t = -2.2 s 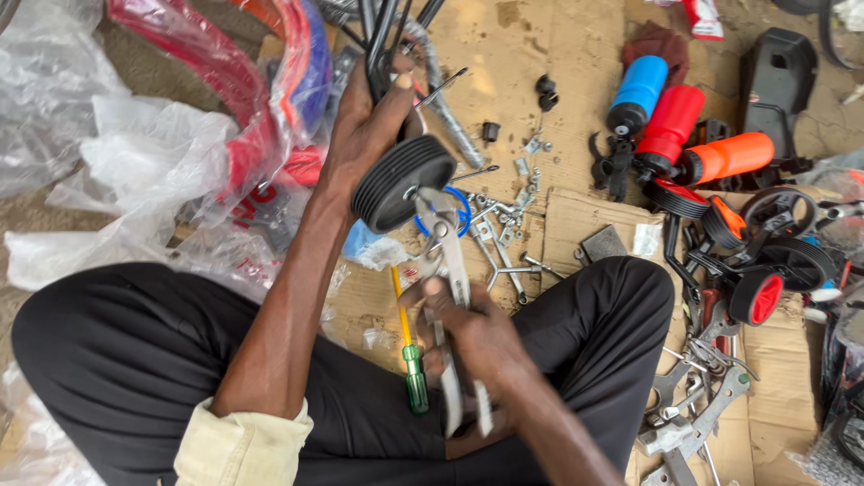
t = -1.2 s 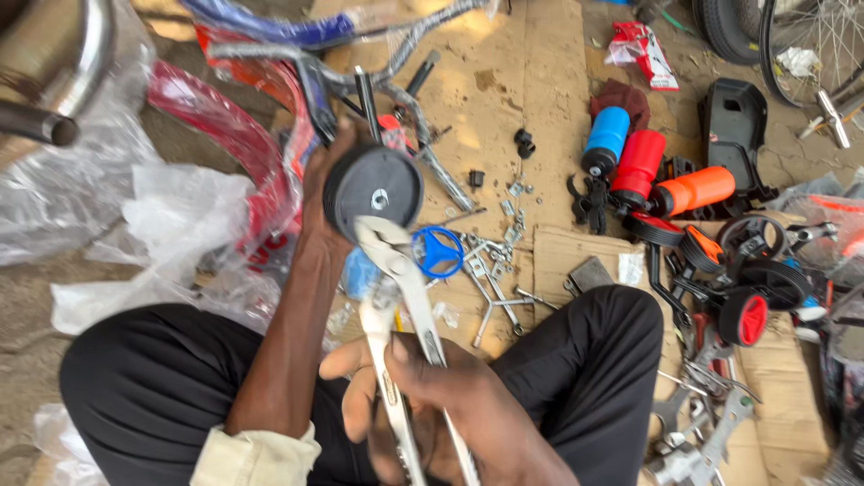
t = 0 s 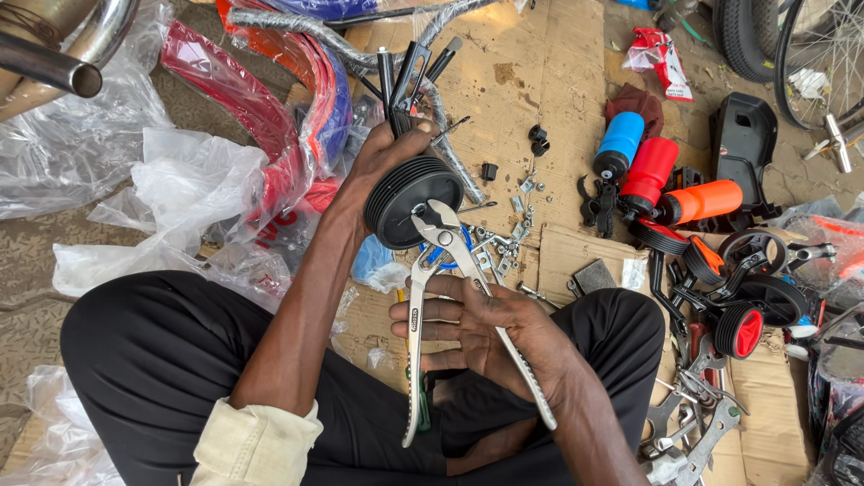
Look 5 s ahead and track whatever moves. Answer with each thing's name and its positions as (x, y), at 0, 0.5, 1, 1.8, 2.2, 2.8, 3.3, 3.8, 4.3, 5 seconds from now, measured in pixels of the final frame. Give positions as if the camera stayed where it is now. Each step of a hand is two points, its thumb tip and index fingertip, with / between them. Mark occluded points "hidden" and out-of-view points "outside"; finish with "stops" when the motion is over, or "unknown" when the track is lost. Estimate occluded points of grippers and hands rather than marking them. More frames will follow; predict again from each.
black training wheel with bracket: (414, 203) (417, 205) (416, 194) (413, 166) (417, 174) (423, 175) (425, 175) (409, 147) (421, 143) (433, 151)
silver slip-joint pliers: (448, 270) (449, 271) (454, 271) (438, 250) (438, 249) (441, 249) (437, 255) (449, 309) stops
blue plastic hub cap: (450, 246) (450, 246) (450, 246) (450, 246) (450, 246) (450, 246) (450, 246) (450, 246) (441, 236) (441, 150)
left hand: (430, 131)/(432, 146) (428, 132)/(429, 146) (423, 130)/(430, 134) (335, 102)/(383, 100) (338, 92)/(379, 111) (356, 98)/(391, 128) (357, 97)/(391, 127) (349, 102)/(381, 98) (395, 116)/(400, 106) (396, 115)/(416, 100)
right hand: (465, 276)/(414, 285) (452, 292)/(416, 283) (433, 295)/(426, 295) (459, 269)/(391, 263) (456, 264)/(405, 259) (443, 261)/(408, 255) (432, 264)/(404, 261) (431, 326)/(444, 294) (456, 259)/(457, 235) (442, 173)/(475, 129)

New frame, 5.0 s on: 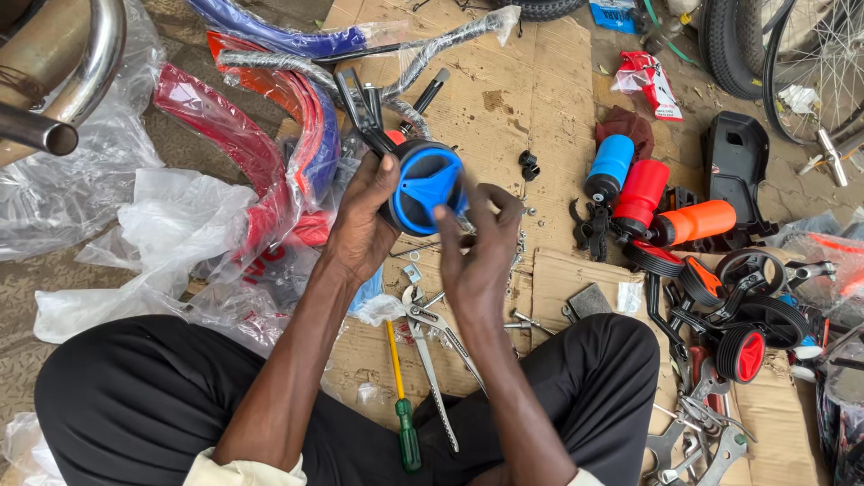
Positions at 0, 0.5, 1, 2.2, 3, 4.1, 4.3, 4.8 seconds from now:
black training wheel with bracket: (424, 188) (432, 196) (418, 193) (450, 188) (443, 195) (447, 187) (443, 198) (454, 205)
blue plastic hub cap: (431, 189) (434, 198) (422, 198) (459, 195) (455, 201) (462, 188) (454, 201) (464, 211)
left hand: (387, 156)/(407, 139) (398, 165)/(414, 151) (421, 186)/(411, 151) (472, 202)/(447, 149) (458, 197)/(447, 167) (464, 198)/(450, 163) (458, 205)/(449, 176) (481, 226)/(456, 189)
right hand: (433, 209)/(464, 167) (425, 203)/(444, 183) (436, 218)/(449, 186) (478, 190)/(481, 164) (473, 197)/(480, 164) (480, 203)/(465, 192) (467, 202)/(481, 180) (461, 201)/(464, 169)

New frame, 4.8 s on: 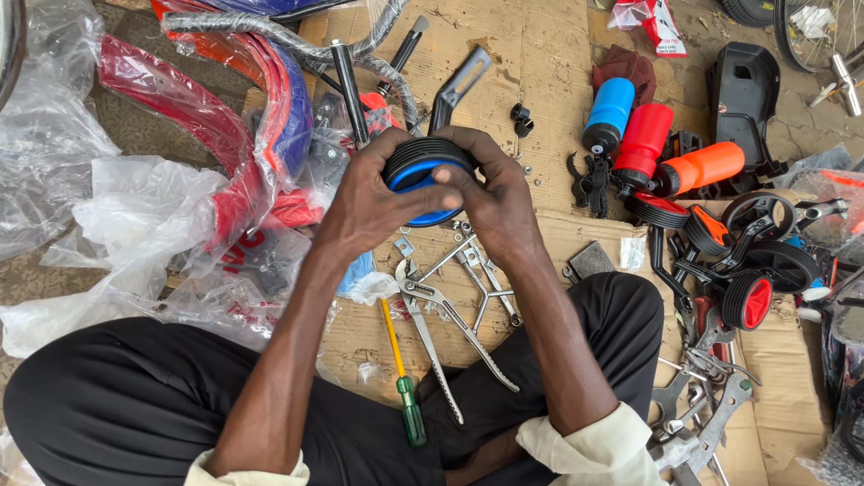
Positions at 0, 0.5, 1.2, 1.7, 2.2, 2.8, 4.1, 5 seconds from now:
black training wheel with bracket: (428, 178) (421, 184) (513, 84) (726, 153) (745, 220) (711, 199) stops
blue plastic hub cap: (428, 192) (425, 198) (521, 77) (738, 137) hidden hidden hidden hidden
left hand: (458, 201)/(429, 160) (446, 176)/(423, 167) (391, 140)/(414, 181) (294, 127)/(340, 166) (215, 185)/(112, 169) (79, 259)/outside (94, 442)/(85, 425) (362, 260)/(365, 235)
right hand: (436, 173)/(438, 136) (431, 172)/(438, 139) (492, 169)/(491, 163) (684, 223)/(681, 218) (722, 296)/(740, 295) (656, 278)/(662, 269) (266, 422)/(235, 406) (419, 258)/(416, 240)

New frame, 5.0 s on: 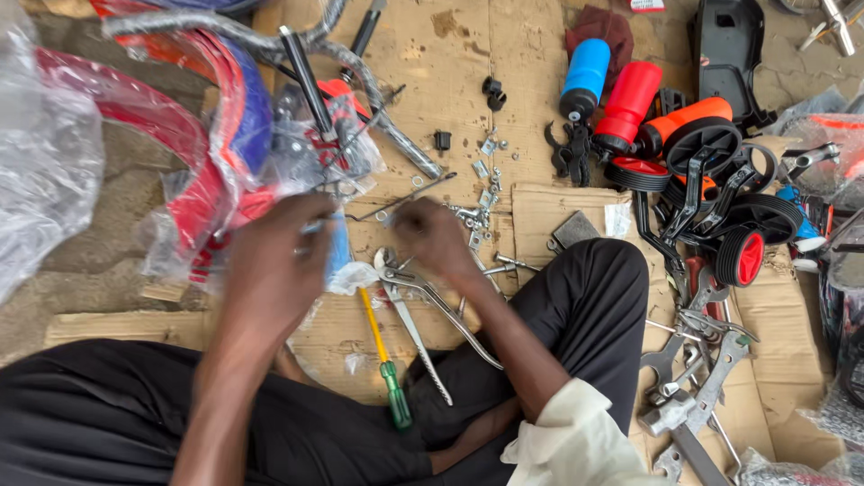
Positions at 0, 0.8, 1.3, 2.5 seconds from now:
thin dark metal rod: (405, 197) (405, 197) (436, 174) hidden
left hand: (325, 236)/(327, 209) (407, 211)/(404, 205) (407, 204)/(403, 202) (360, 150)/(351, 148)
right hand: (401, 230)/(397, 211) (536, 186)/(543, 182) (565, 136)/(570, 123) (516, 136)/(514, 129)

